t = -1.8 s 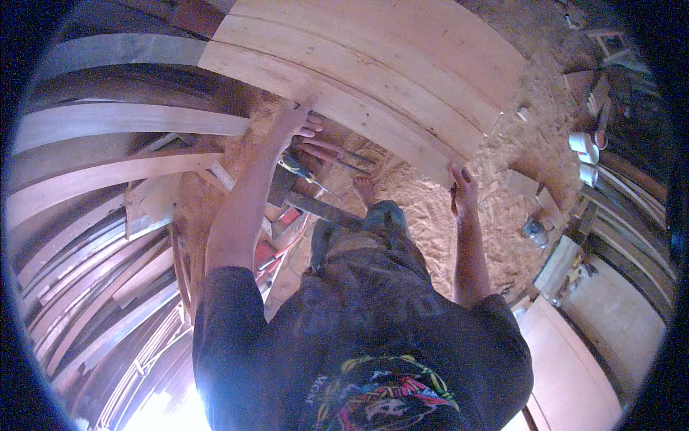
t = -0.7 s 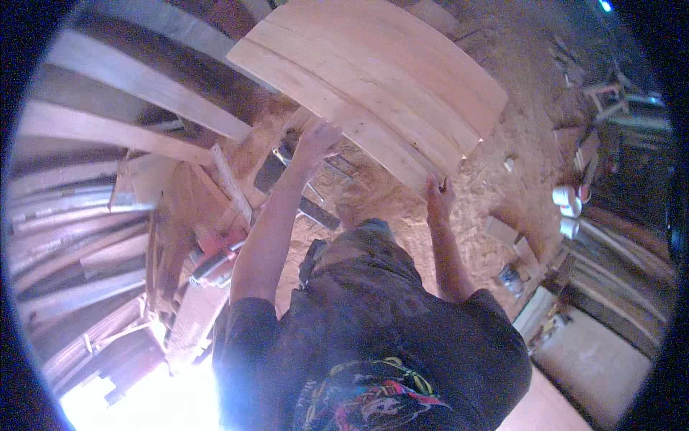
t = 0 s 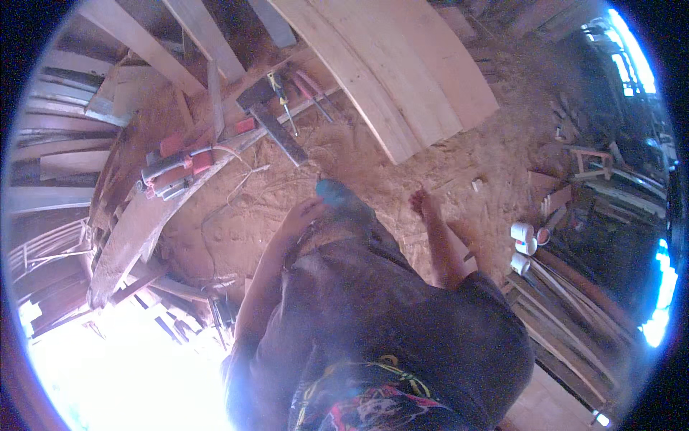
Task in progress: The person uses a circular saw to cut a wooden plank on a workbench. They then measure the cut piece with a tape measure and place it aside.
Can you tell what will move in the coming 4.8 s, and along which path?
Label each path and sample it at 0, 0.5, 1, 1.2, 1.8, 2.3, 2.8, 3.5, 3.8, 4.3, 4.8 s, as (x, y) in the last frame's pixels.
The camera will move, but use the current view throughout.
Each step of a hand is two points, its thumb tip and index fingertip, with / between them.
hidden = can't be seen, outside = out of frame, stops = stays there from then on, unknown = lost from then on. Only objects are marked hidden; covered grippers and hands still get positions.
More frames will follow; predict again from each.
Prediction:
orange and black tape measure: hidden hidden hidden hidden hidden hidden hidden (469, 162) (521, 118) (366, 144) (355, 192)

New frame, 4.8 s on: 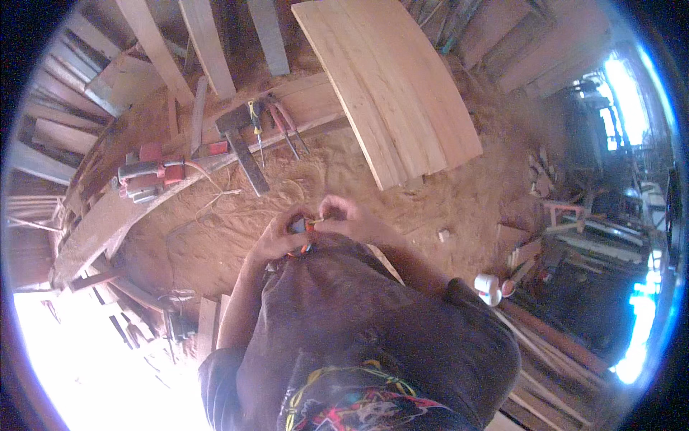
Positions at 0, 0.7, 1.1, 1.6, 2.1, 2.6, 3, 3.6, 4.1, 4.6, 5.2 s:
orange and black tape measure: (300, 234) (244, 230) (253, 199) (248, 203) (249, 203) (255, 199) (253, 204) (252, 204) (258, 201) (339, 171) (361, 102)
left hand: (313, 233)/(313, 215) (254, 216)/(249, 223) (278, 177)/(268, 189) (273, 182)/(264, 193) (275, 181)/(267, 190) (280, 179)/(271, 189) (283, 176)/(274, 187) (278, 179)/(269, 191) (289, 177)/(280, 188) (348, 147)/(331, 147) (301, 181)/(299, 175)
right hand: (320, 223)/(320, 214) (471, 115)/(470, 122) (465, 116)/(465, 122) (458, 116)/(465, 120) (456, 117)/(461, 122) (468, 114)/(465, 119) (463, 114)/(467, 118) (460, 117)/(464, 123) (469, 111)/(465, 119) (343, 153)/(337, 149) (355, 107)/(356, 94)

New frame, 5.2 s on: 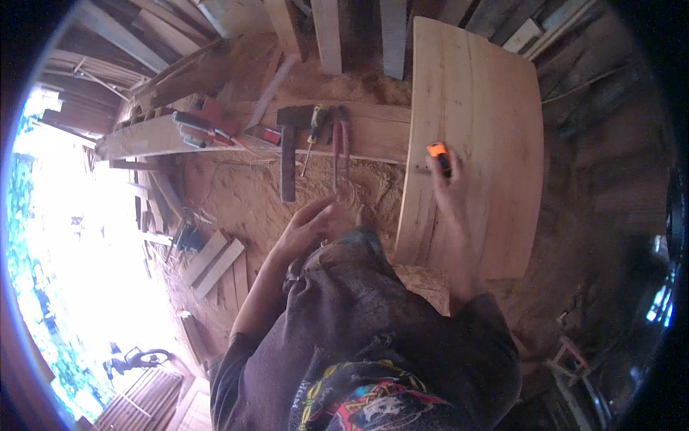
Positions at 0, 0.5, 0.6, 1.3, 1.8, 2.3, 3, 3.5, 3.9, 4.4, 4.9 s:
orange and black tape measure: (439, 158) (468, 145) hidden hidden hidden hidden hidden hidden hidden hidden hidden
long weathered gray plank: (219, 268) (219, 268) (219, 268) (219, 268) (219, 268) (232, 267) (179, 299) (148, 284) (111, 204) (128, 163) (119, 197)
left hand: (331, 208)/(337, 198) (265, 268)/(270, 268) (268, 272)/(273, 272) (282, 283)/(288, 279) (242, 256)/(250, 263) (253, 244)/(265, 261) (213, 301)/(232, 288) (181, 301)/(201, 280) (147, 244)/(158, 235) (165, 205)/(189, 198) (144, 215)/(152, 206)
right hand: (429, 161)/(439, 146) (455, 127)/(484, 112) (416, 106)/(442, 89) (222, 217)/(217, 207) (253, 203)/(250, 189) (246, 206)/(241, 195) (217, 273)/(233, 281) (167, 272)/(178, 275) (121, 213)/(129, 204) (137, 189)/(138, 159) (135, 213)/(144, 200)

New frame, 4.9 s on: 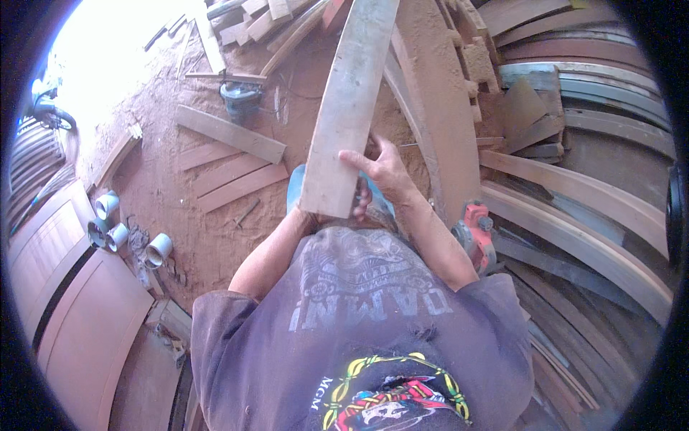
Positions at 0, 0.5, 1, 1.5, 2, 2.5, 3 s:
long weathered gray plank: (351, 108) (312, 115) (317, 93) (292, 54) (389, 97) (448, 75) (449, 69)
left hand: (337, 161)/(360, 176) (282, 158)/(309, 160) (319, 194)/(317, 169) (351, 196)/(331, 170) (394, 177)/(388, 153) (367, 182)/(357, 165) (333, 195)/(321, 188)
right hand: (343, 158)/(349, 139) (340, 134)/(339, 132) (340, 137)/(344, 137) (349, 144)/(366, 130) (390, 119)/(384, 120) (455, 126)/(455, 116) (447, 122)/(464, 113)

